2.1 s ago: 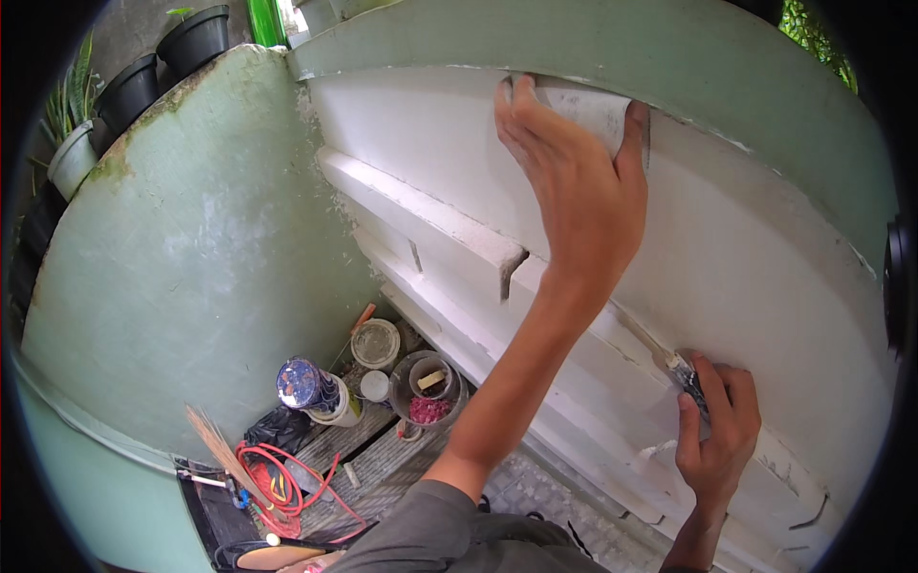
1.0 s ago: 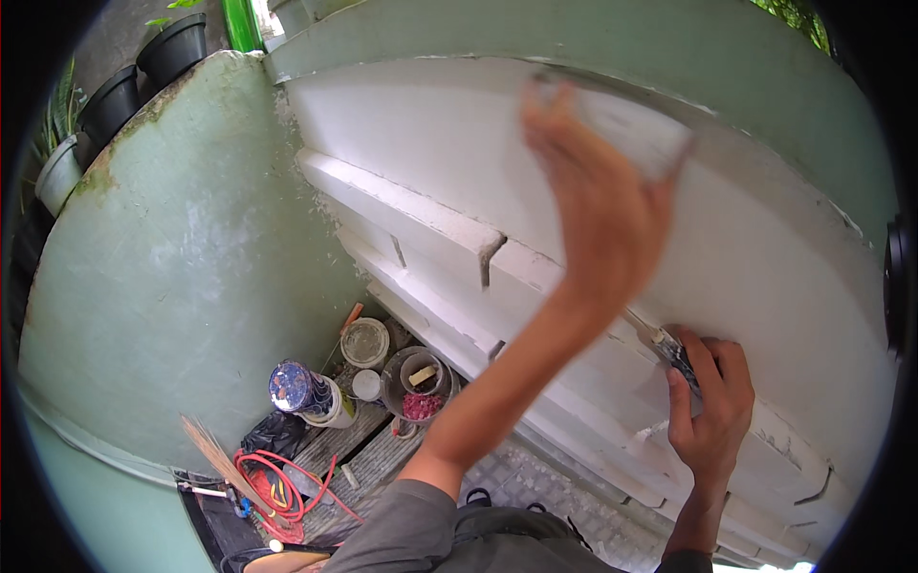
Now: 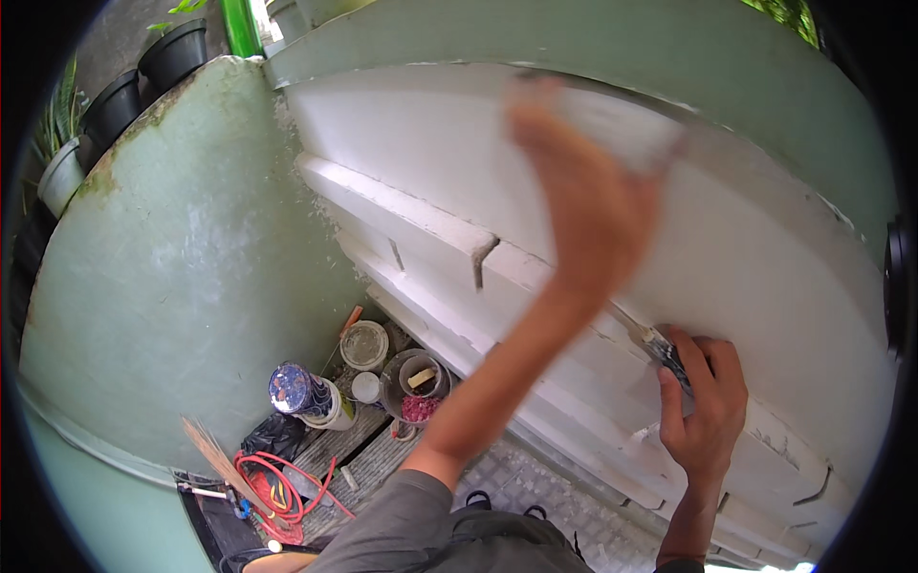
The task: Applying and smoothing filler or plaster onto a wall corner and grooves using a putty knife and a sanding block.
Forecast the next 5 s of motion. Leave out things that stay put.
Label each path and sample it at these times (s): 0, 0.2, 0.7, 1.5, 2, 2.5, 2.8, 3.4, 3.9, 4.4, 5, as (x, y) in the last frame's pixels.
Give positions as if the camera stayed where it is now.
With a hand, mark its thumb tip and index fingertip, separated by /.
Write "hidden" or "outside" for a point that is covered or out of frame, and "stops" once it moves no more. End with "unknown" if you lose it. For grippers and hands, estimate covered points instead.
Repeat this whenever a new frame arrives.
curled white sandpaper sheet: (614, 126) (473, 86) (600, 121) (580, 108) (595, 112) (571, 109) (413, 162) (447, 380) (729, 360) (768, 315) (767, 326)
black-handled putty knife: (650, 340) (656, 343) (652, 342) (653, 343) (650, 341) (648, 341) (658, 340) (718, 344) (813, 270) (822, 251) (826, 263)
left hand: (657, 130)/(531, 84) (584, 84)/(465, 76) (626, 106)/(509, 90) (646, 116)/(536, 85) (646, 122)/(538, 86) (616, 108)/(514, 103) (458, 152)/(371, 141) (399, 362)/(456, 357) (715, 343)/(742, 286) (730, 311)/(777, 194) (723, 321)/(777, 202)
right hand: (664, 377)/(673, 336) (667, 380)/(677, 339) (666, 376)/(675, 336) (665, 376)/(675, 336) (664, 377)/(674, 336) (665, 378)/(675, 337) (665, 371)/(675, 334) (724, 390)/(744, 329) (824, 352)/(813, 260) (843, 337)/(822, 243) (836, 333)/(810, 226)

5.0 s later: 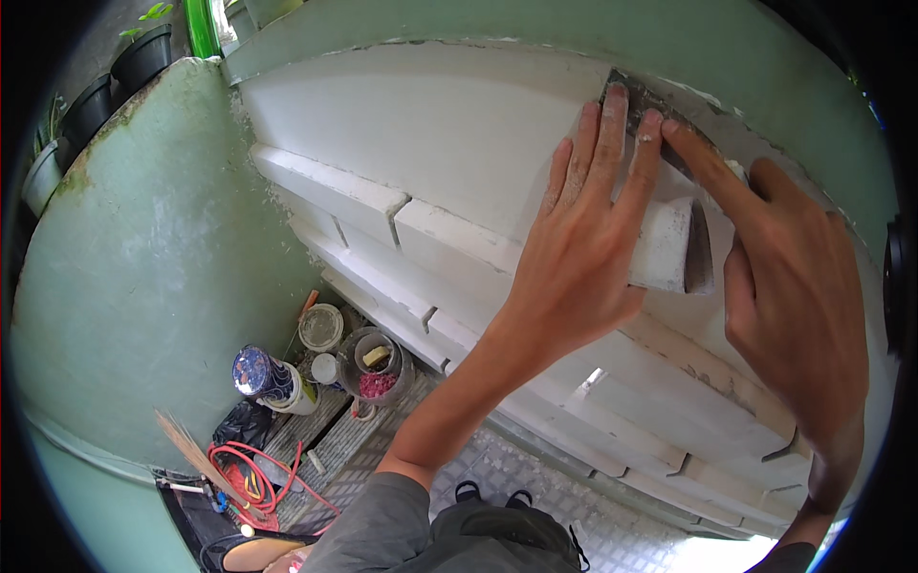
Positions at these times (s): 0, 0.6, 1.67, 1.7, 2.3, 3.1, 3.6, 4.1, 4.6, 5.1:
curled white sandpaper sheet: (667, 245) (666, 250) (627, 209) (622, 207) (628, 221) (630, 215) (634, 224) (614, 206) (604, 205) (605, 216)
black-handled putty knife: (721, 169) (725, 174) (678, 136) (675, 132) (677, 139) (670, 150) (684, 157) (669, 131) (655, 139) (666, 150)
left hand: (624, 250)/(646, 116) (616, 248)/(637, 119) (594, 236)/(610, 105) (586, 231)/(598, 100) (584, 233)/(585, 100) (582, 225)/(579, 104) (585, 231)/(586, 97) (574, 218)/(570, 87) (569, 219)/(570, 97) (569, 227)/(568, 96)
right hand: (752, 241)/(682, 128) (726, 207)/(674, 125) (695, 177)/(651, 119) (687, 172)/(642, 116) (658, 147)/(611, 89) (712, 204)/(664, 108) (719, 201)/(720, 154) (714, 172)/(704, 126) (695, 169)/(694, 138) (701, 184)/(700, 145)

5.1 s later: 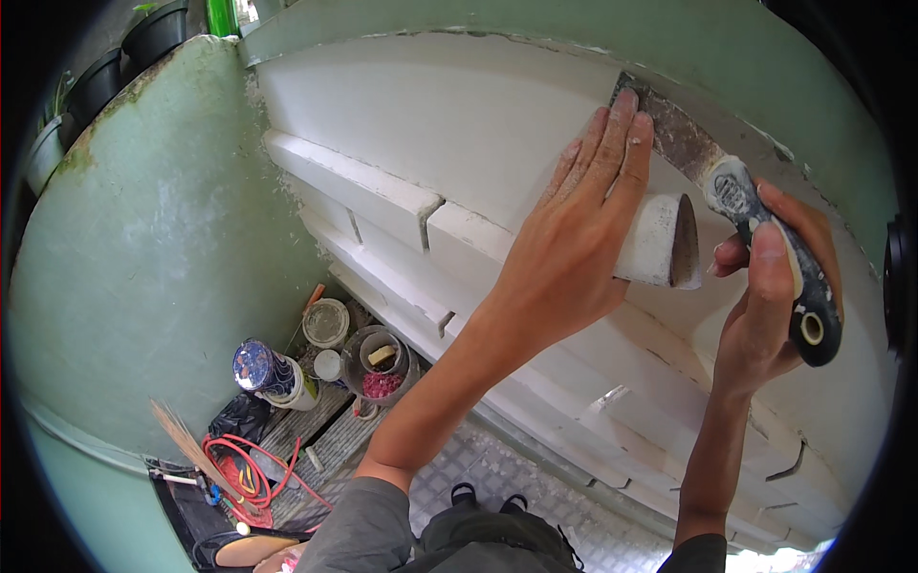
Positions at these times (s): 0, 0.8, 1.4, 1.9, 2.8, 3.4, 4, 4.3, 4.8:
curled white sandpaper sheet: (658, 241) (649, 237) (605, 203) (697, 258) (672, 250) (682, 256) (705, 263) (704, 259) (713, 262)
black-handled putty knife: (727, 185) (712, 187) (644, 146) (758, 212) (728, 206) (744, 216) (781, 229) (763, 220) (786, 223)
left hand: (616, 246)/(638, 117) (605, 240)/(620, 113) (590, 213)/(578, 90) (653, 264)/(694, 134) (633, 255)/(666, 128) (632, 251)/(666, 129) (653, 268)/(712, 147) (653, 260)/(706, 141) (657, 264)/(716, 143)
right hand: (760, 224)/(759, 185) (752, 222)/(742, 176) (701, 188)/(696, 150) (796, 270)/(794, 223) (762, 253)/(767, 212) (755, 249)/(768, 211) (808, 279)/(805, 236) (780, 265)/(788, 231) (814, 261)/(809, 221)

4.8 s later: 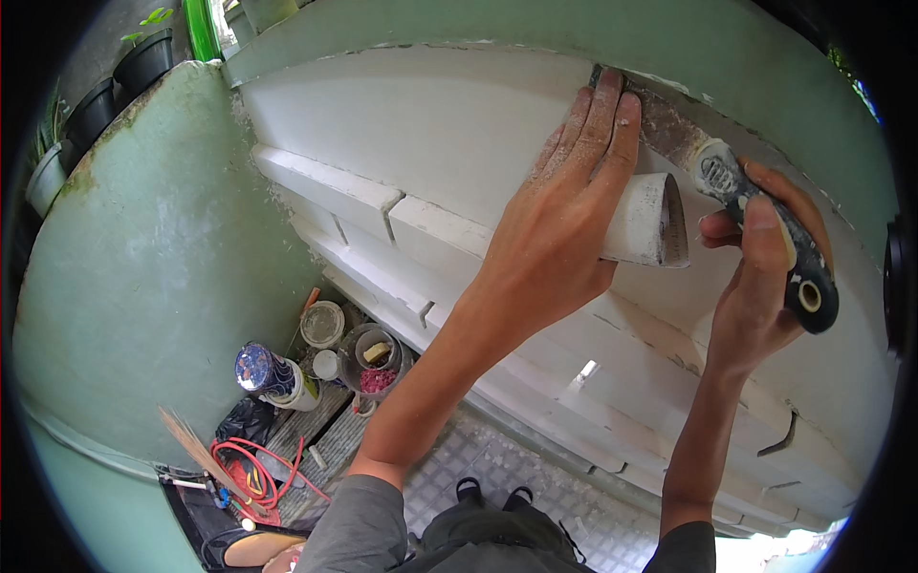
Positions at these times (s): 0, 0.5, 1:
curled white sandpaper sheet: (644, 221) (632, 209) (623, 189)
black-handled putty knife: (714, 168) (685, 159) (663, 130)
left hand: (592, 231)/(623, 101) (601, 220)/(619, 89) (594, 204)/(590, 77)
right hand: (748, 199)/(742, 161) (731, 194)/(725, 154) (709, 169)/(704, 135)

